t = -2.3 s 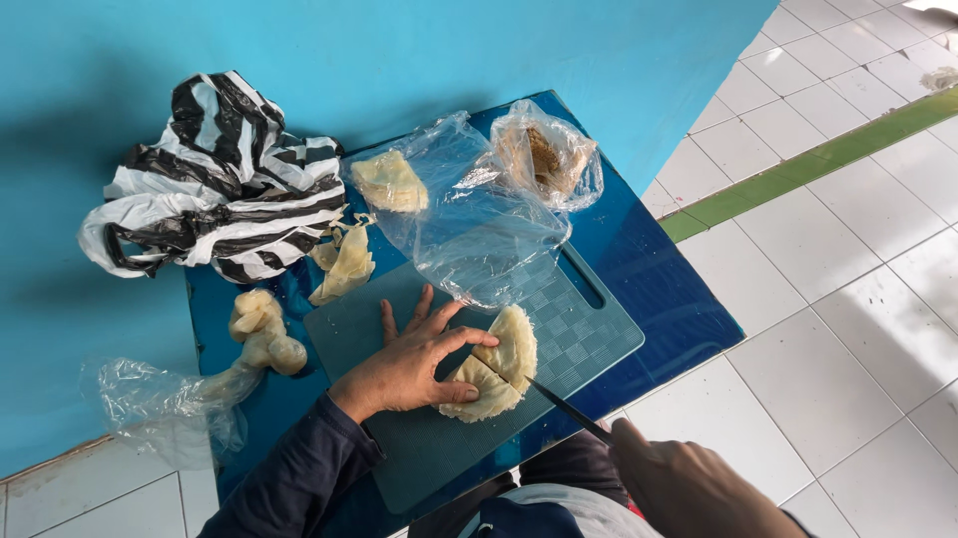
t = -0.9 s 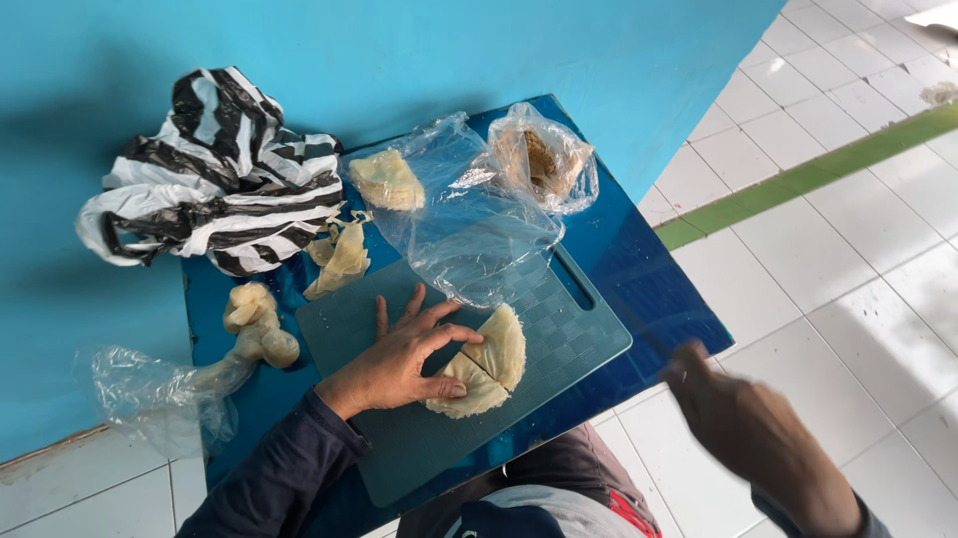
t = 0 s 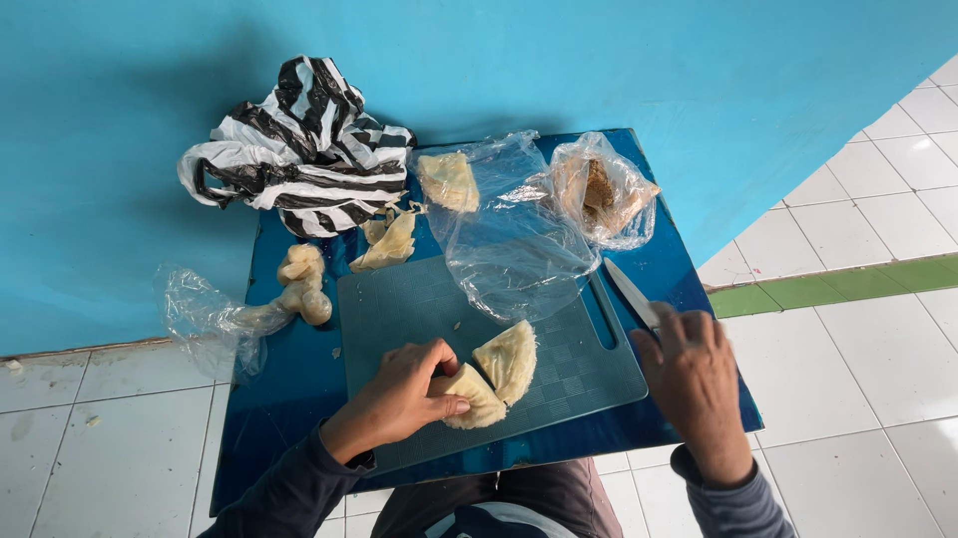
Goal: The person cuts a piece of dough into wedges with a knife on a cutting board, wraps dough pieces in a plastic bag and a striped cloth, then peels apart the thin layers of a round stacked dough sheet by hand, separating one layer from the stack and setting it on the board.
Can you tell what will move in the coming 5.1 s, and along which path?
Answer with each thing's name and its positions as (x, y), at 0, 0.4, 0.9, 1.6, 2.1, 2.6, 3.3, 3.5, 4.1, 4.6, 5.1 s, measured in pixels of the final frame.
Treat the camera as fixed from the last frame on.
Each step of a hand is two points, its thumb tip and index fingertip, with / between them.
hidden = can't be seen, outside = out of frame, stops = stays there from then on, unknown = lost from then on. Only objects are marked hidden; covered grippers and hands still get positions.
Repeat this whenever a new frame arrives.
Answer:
kitchen knife with wooden handle: (647, 314) (651, 335) stops
layered dough wedge: (472, 400) (437, 386) (437, 364) (473, 372) (472, 393) (547, 325) (487, 212) (472, 202) (505, 219) (497, 184) (498, 167)
layered dough wedge: (509, 360) (500, 371) (517, 384) (489, 413) (503, 409) (560, 333) (498, 220) (484, 208) (515, 225) (504, 190) (506, 173)
large clear plastic bag: (506, 227) (506, 227) (506, 227) (506, 227) (506, 227) (506, 227) (503, 215) (494, 215) (495, 214) (500, 214) (500, 202)
left hand: (466, 407)/(451, 373) (438, 391)/(434, 362) (441, 364)/(439, 337) (466, 388)/(475, 354) (477, 392)/(488, 365) (504, 322)/(495, 275) (521, 292)/(528, 279) (520, 295)/(526, 283) (534, 299)/(536, 288) (544, 301)/(543, 294) (552, 283)/(553, 270)
right hand: (633, 339)/(649, 308) (509, 358)/(488, 324) (509, 370)/(518, 353) (501, 417)/(496, 380) (510, 415)/(513, 363) (581, 322)/(569, 291) (486, 214)/(485, 201) (495, 183)/(496, 173) (493, 204)/(505, 200) (509, 164)/(514, 141) (503, 183)/(502, 150)

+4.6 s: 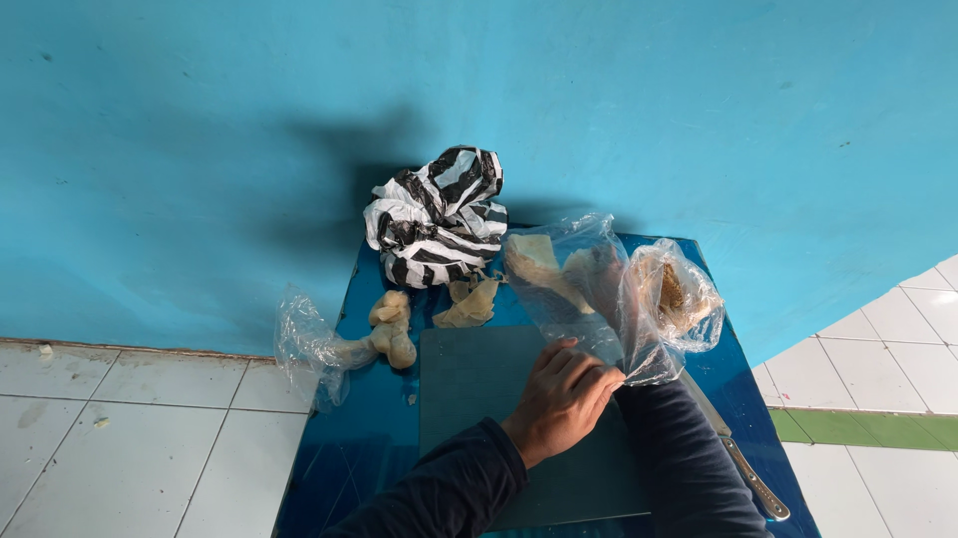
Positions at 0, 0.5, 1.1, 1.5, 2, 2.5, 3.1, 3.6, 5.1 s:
layered dough wedge: (579, 269) (587, 255) (577, 241) stops
layered dough wedge: (581, 275) (590, 261) (578, 245) stops
large clear plastic bag: (587, 297) (590, 287) (582, 291) (585, 295) (590, 301) (589, 300) (580, 314) (560, 286) (567, 298)
left hand: (615, 386)/(617, 379) (626, 370)/(632, 358) (631, 388)/(633, 375) (632, 392)/(635, 379) (628, 395)/(634, 381) (625, 399)/(628, 390) (585, 331)/(574, 332) (551, 304)/(541, 272) (529, 299)/(531, 299)
right hand: (584, 252)/(590, 233) (577, 268)/(582, 239) (561, 212)/(569, 211) (550, 216)/(574, 207) (535, 287)/(540, 286) (553, 298)/(554, 278) (668, 333)/(662, 321) (546, 286)/(540, 266) (601, 295)/(606, 295)

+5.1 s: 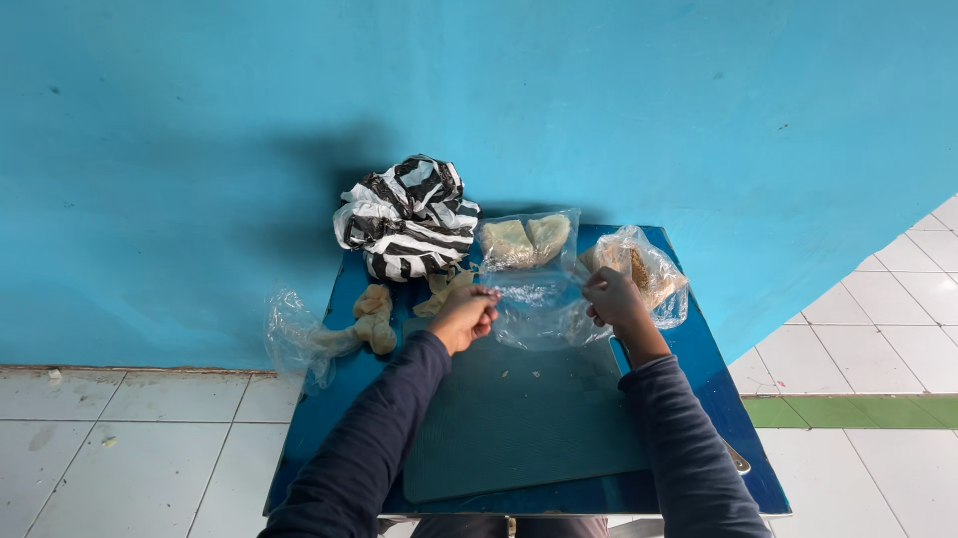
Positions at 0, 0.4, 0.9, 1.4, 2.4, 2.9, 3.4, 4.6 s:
large clear plastic bag: (534, 281) (528, 260) (528, 262) (533, 249) stops
black and white striped bag: (407, 220) (407, 220) (407, 220) (408, 213) (424, 231) (446, 245) (406, 260) (414, 257)
left hand: (505, 289)/(507, 289) (494, 268)/(488, 273) (475, 291)/(484, 269) (381, 270)/(378, 247) (335, 243)/(348, 245) (353, 244)/(349, 237) (320, 268)/(335, 204) (344, 286)/(356, 212)
right hand: (574, 282)/(579, 282) (567, 274)/(565, 274) (574, 292)/(581, 280) (434, 231)/(429, 223) (532, 229)/(520, 215) (426, 297)/(405, 286) (426, 217)/(436, 213) (397, 242)/(420, 224)

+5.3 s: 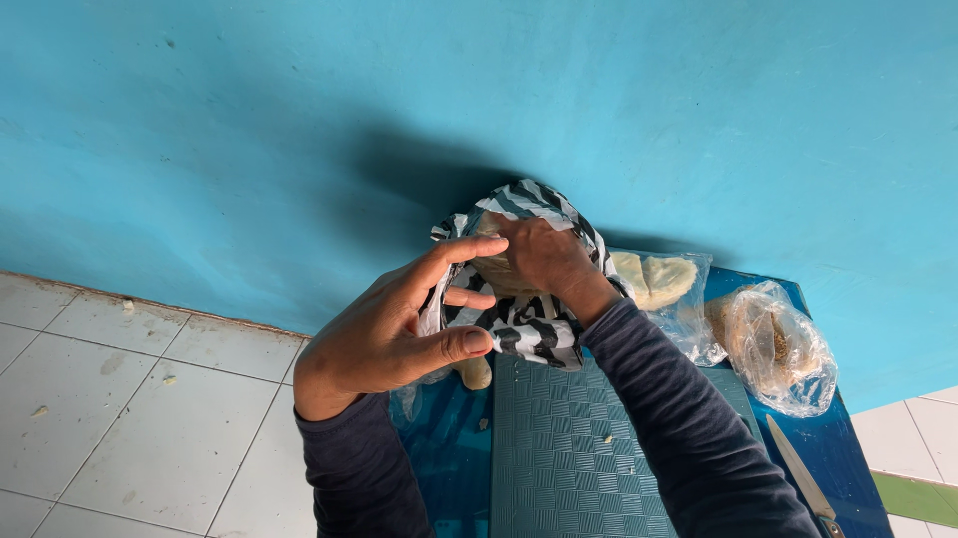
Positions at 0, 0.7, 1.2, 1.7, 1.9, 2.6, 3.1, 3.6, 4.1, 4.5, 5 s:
round stack of dough sheets: (501, 266) (512, 272) (512, 271) (511, 268) (512, 270) (517, 268) (519, 267) (514, 269) (521, 263) (515, 264) (510, 260)
left hand: (482, 342)/(494, 241) (477, 327)/(489, 239) (482, 329)/(490, 241) (484, 314)/(492, 233) (486, 313)/(494, 233) (496, 312)/(507, 232) (495, 320)/(507, 242) (493, 317)/(507, 244) (494, 311)/(507, 244) (495, 305)/(507, 230) (488, 297)/(500, 231)
right hand: (512, 247)/(501, 213) (497, 247)/(488, 225) (504, 231)/(506, 211) (515, 236)/(492, 222) (498, 234)/(486, 221) (517, 233)/(500, 213) (522, 250)/(504, 223) (533, 249)/(514, 228) (533, 232)/(544, 234) (523, 236)/(494, 214) (516, 230)/(507, 217)

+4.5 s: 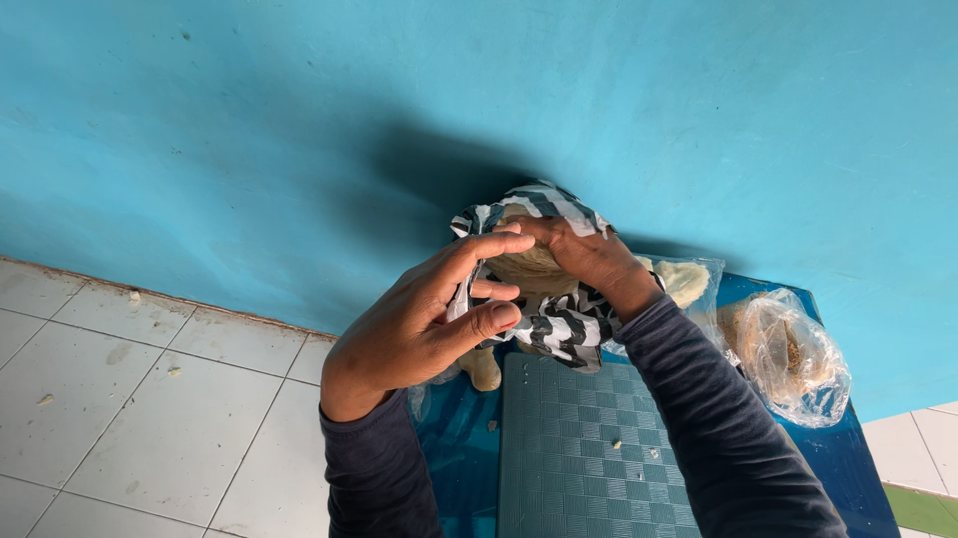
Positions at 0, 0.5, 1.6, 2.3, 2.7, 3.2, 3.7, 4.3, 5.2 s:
black and white striped bag: (539, 281) (533, 279) (542, 271) (517, 268) (529, 262) (540, 259) (546, 263) (547, 263) (549, 248)
round stack of dough sheets: (528, 266) (522, 261) (539, 252) (496, 250) (512, 241) (530, 245) (534, 262) (533, 267) (533, 271)
left hand: (514, 308)/(527, 233) (506, 300)/(519, 233) (521, 260)/(522, 223) (469, 250)/(440, 208) (471, 240)/(448, 200) (487, 249)/(468, 213) (489, 249)/(469, 210) (488, 244)/(467, 204) (542, 276)/(495, 287)
right hand: (536, 237)/(507, 215) (528, 231)/(519, 218) (551, 238)/(538, 210) (525, 282)/(504, 251) (512, 209)/(518, 192) (511, 218)/(516, 185) (535, 206)/(533, 172) (568, 236)/(566, 214) (551, 245)/(535, 238)

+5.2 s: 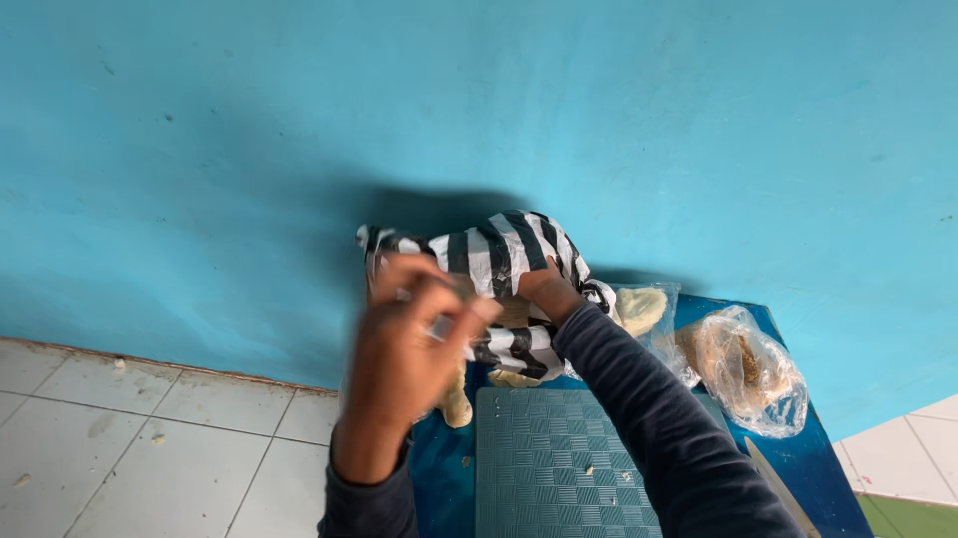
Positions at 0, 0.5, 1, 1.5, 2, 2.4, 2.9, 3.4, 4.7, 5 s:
black and white striped bag: (494, 284) (489, 277) (489, 287) (465, 285) (480, 305) (466, 299) (502, 276) (505, 268) (497, 277) (497, 277)
round stack of dough sheets: (503, 308) (477, 266) (489, 277) (653, 335) (588, 496) (592, 514) stops
left hand: (489, 309)/(448, 323) (480, 204)/(459, 170) (500, 205)/(490, 222) (472, 211)/(466, 207) (349, 294)/(326, 255) (372, 340)/(326, 265) (528, 287)/(525, 283) (487, 275)/(493, 265) (399, 289)/(394, 271) (426, 393)/(417, 369)
right hand: (520, 282)/(506, 276) (493, 279)/(488, 259) (519, 283)/(504, 263) (673, 337)/(700, 298) outside/(552, 521) (583, 367)/(612, 284) (439, 333)/(429, 313) (481, 319)/(467, 300) (634, 388)/(627, 364) outside/(686, 519)

